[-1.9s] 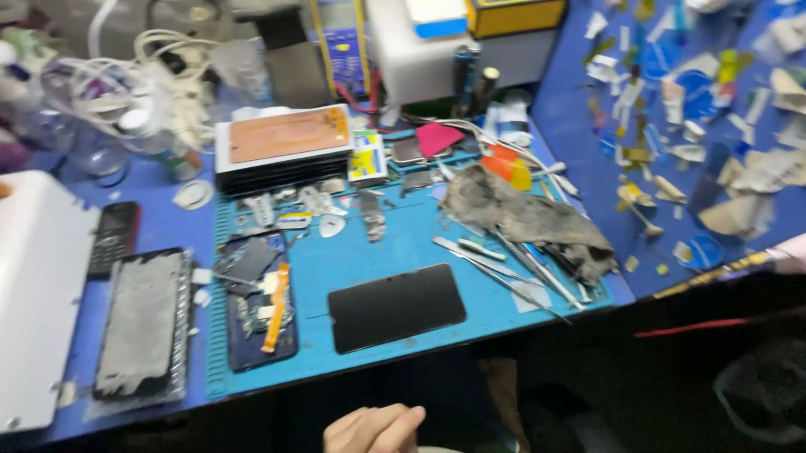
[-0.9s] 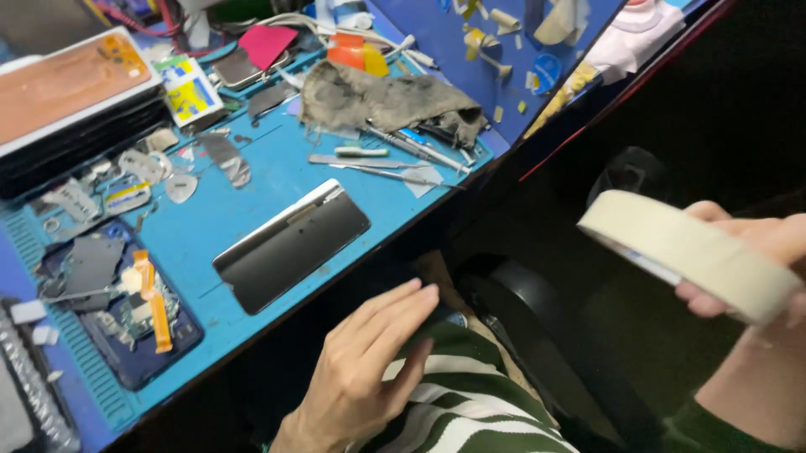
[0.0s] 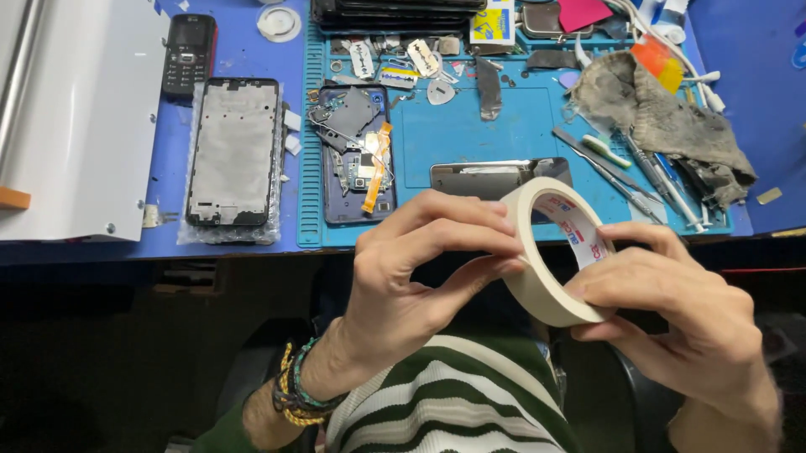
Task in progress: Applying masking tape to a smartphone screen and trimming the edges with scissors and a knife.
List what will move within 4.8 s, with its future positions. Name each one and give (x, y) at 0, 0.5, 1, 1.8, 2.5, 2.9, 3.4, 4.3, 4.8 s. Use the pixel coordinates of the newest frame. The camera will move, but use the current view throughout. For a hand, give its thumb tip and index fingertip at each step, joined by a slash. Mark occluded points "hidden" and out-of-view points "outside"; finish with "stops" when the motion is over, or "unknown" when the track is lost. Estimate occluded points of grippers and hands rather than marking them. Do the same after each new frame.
roll of masking tape: (558, 252) (584, 283) (634, 221) (653, 212) (648, 216) (642, 214) (641, 215) (634, 210) (633, 207)
left hand: (515, 269)/(510, 245) (505, 271)/(500, 263) (432, 197)/(430, 190) (422, 187)/(408, 138) (421, 186)/(409, 143) (423, 181)/(414, 145) (421, 177)/(418, 140) (411, 180)/(416, 139) (410, 173)/(427, 141)
right hand: (574, 333)/(584, 299) (569, 356)/(583, 324) (600, 278)/(549, 242) (633, 248)/(578, 223) (627, 249)/(581, 229) (620, 245)/(571, 217) (615, 246)/(570, 217) (613, 231)/(567, 209) (615, 230)/(564, 208)

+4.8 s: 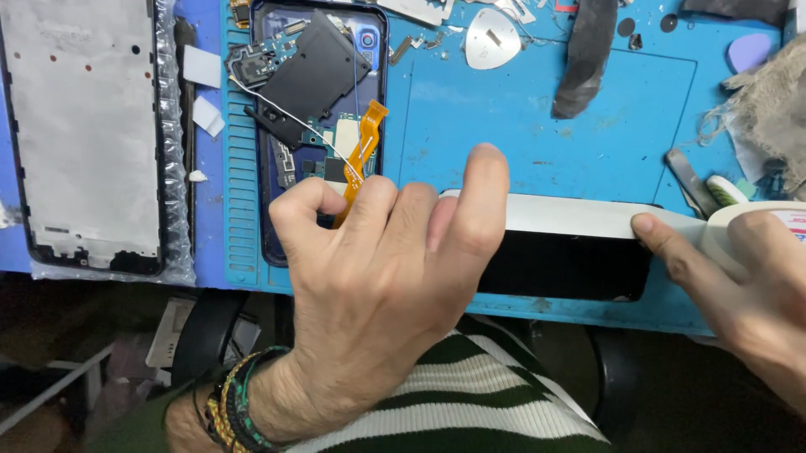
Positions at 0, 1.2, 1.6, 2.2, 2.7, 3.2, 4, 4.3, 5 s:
roll of masking tape: (754, 242) (777, 237) (783, 239) (767, 217) outside outside outside outside outside
strip of masking tape: (552, 216) (547, 216) (530, 212) (554, 209) (538, 203) (549, 200) (514, 192) (516, 193) (575, 218)
left hand: (437, 178)/(484, 140) (512, 352)/(453, 203) (631, 377)/(590, 203) (642, 349)/(658, 204) (686, 347)/(671, 197) (704, 332)/(704, 171) (701, 194)/(701, 202) (701, 199)/(713, 204) (708, 188)/outside
right hand: (706, 259)/(647, 209) (740, 243)/(656, 190) (721, 256)/(654, 184) (729, 232)/(735, 211) (753, 213)/(764, 222) (754, 211)/(781, 233) (753, 216)/(755, 217) (769, 230)/(759, 220) (773, 355)/(766, 293)

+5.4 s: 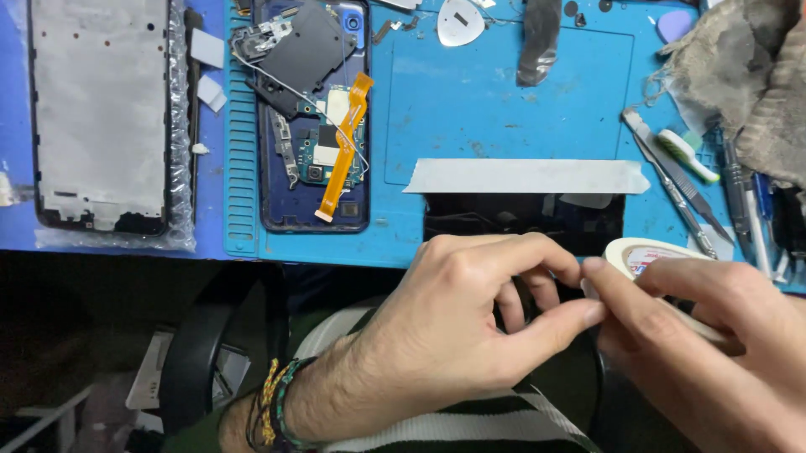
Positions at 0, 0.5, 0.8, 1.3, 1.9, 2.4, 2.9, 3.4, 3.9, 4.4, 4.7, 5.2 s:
roll of masking tape: (667, 277) (679, 287) (660, 277) (644, 301) (719, 249) (718, 212) (708, 216) (703, 218) (701, 219) stops
strip of masking tape: hidden hidden hidden hidden (541, 262) (530, 223) (525, 223) (523, 223) stops
left hand: (581, 315)/(570, 297) (517, 316)/(511, 308) (517, 275)/(503, 260) (518, 316)/(498, 324) (424, 252)/(408, 268) (416, 226)/(395, 239) (411, 223)/(392, 236) (412, 223)/(391, 236) (409, 221)/(391, 238) (407, 221)/(389, 235) (406, 223)/(391, 234) (412, 227)/(386, 238)
right hand: (620, 329)/(598, 275) (600, 314)/(566, 262) (644, 302)/(665, 257) (605, 341)/(608, 295) (657, 311)/(638, 255) (645, 281)/(616, 229) (666, 265)/(625, 220) (655, 258)/(625, 225) (657, 262)/(621, 226) (645, 260)/(612, 217) stops

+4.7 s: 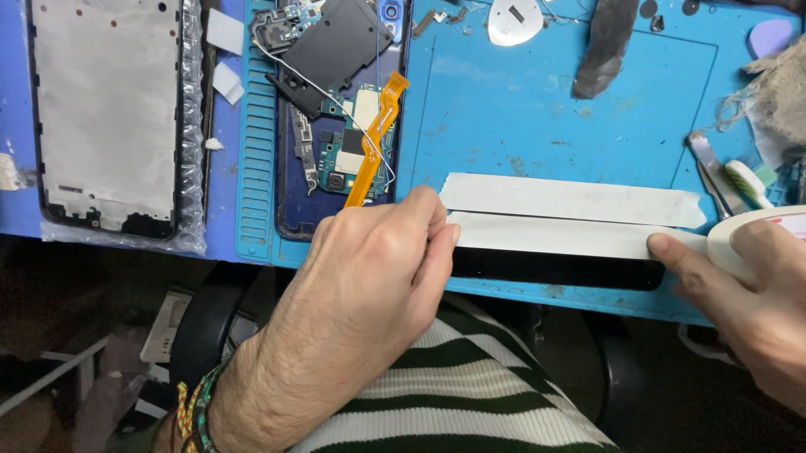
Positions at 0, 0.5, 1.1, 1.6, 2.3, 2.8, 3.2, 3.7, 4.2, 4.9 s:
roll of masking tape: (759, 247) (759, 246) (765, 243) (769, 244) (772, 242) (788, 242) (787, 245) (804, 239) outside outside
left hand: (444, 236)/(426, 249) (449, 241)/(420, 253) (510, 340)/(515, 255) (567, 370)/(538, 229) (538, 357)/(507, 236) (642, 362)/(650, 244) (629, 342)/(654, 239) (645, 362)/(656, 237) (643, 319)/(679, 228) (652, 340)/(681, 225)
right hand: (687, 284)/(656, 234) (689, 280)/(660, 233) (688, 272)/(669, 233) (696, 281)/(674, 225) (701, 279)/(667, 221) (696, 277)/(674, 214) (708, 290)/(683, 240) (736, 302)/(728, 232) (721, 264)/(725, 236) (758, 255)/(747, 256)

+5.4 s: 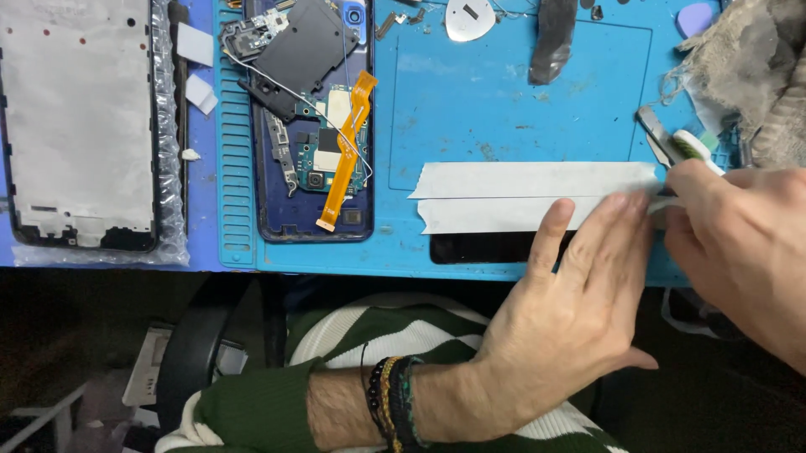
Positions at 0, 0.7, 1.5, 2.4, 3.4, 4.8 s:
roll of masking tape: (756, 176) (746, 182) (736, 189) (754, 303) (744, 317) (725, 282)
strip of masking tape: (529, 215) (483, 211) (476, 212) (589, 225) stops
left hand: (653, 351)/(642, 218) (645, 183)/(647, 191) (633, 184)/(643, 194) (644, 176)/(639, 197) (622, 340)/(622, 335) (637, 305)/(659, 276)
right hand: (691, 206)/(704, 221) (688, 208)/(694, 213) (692, 207)/(693, 205) (678, 335)/(657, 304) (649, 363)/(628, 313) (686, 300)/(668, 230)

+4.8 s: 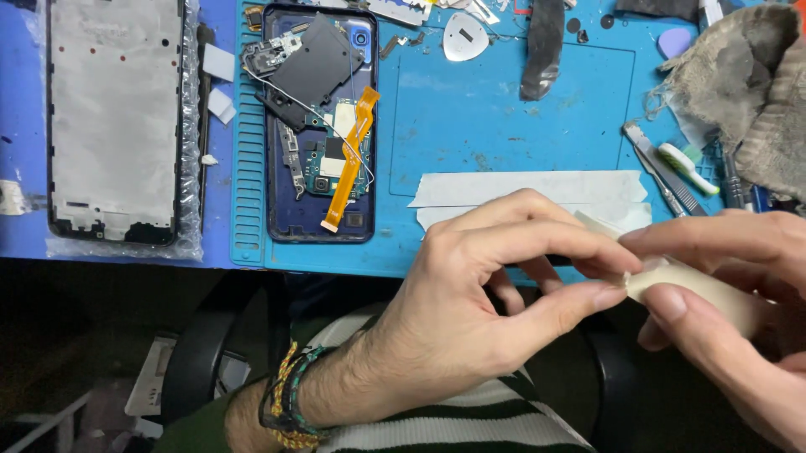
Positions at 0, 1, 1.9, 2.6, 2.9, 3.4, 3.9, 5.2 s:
roll of masking tape: (686, 283) (699, 298) (628, 244) (692, 243) (689, 247) (687, 245) (694, 242) (718, 297)
left hand: (604, 300)/(621, 273) (618, 275)/(621, 261) (568, 276)/(565, 269) (597, 311)/(572, 308) (584, 324)/(566, 278) (590, 305)/(576, 300) (554, 301)/(518, 311) (424, 283)/(375, 220)
right hand: (660, 305)/(644, 240) (667, 265)/(655, 251) (641, 258)/(652, 241) (620, 282)/(627, 257) (622, 293)/(630, 259) (633, 298)/(640, 257) (628, 283)/(617, 261) (697, 332)/(639, 300)

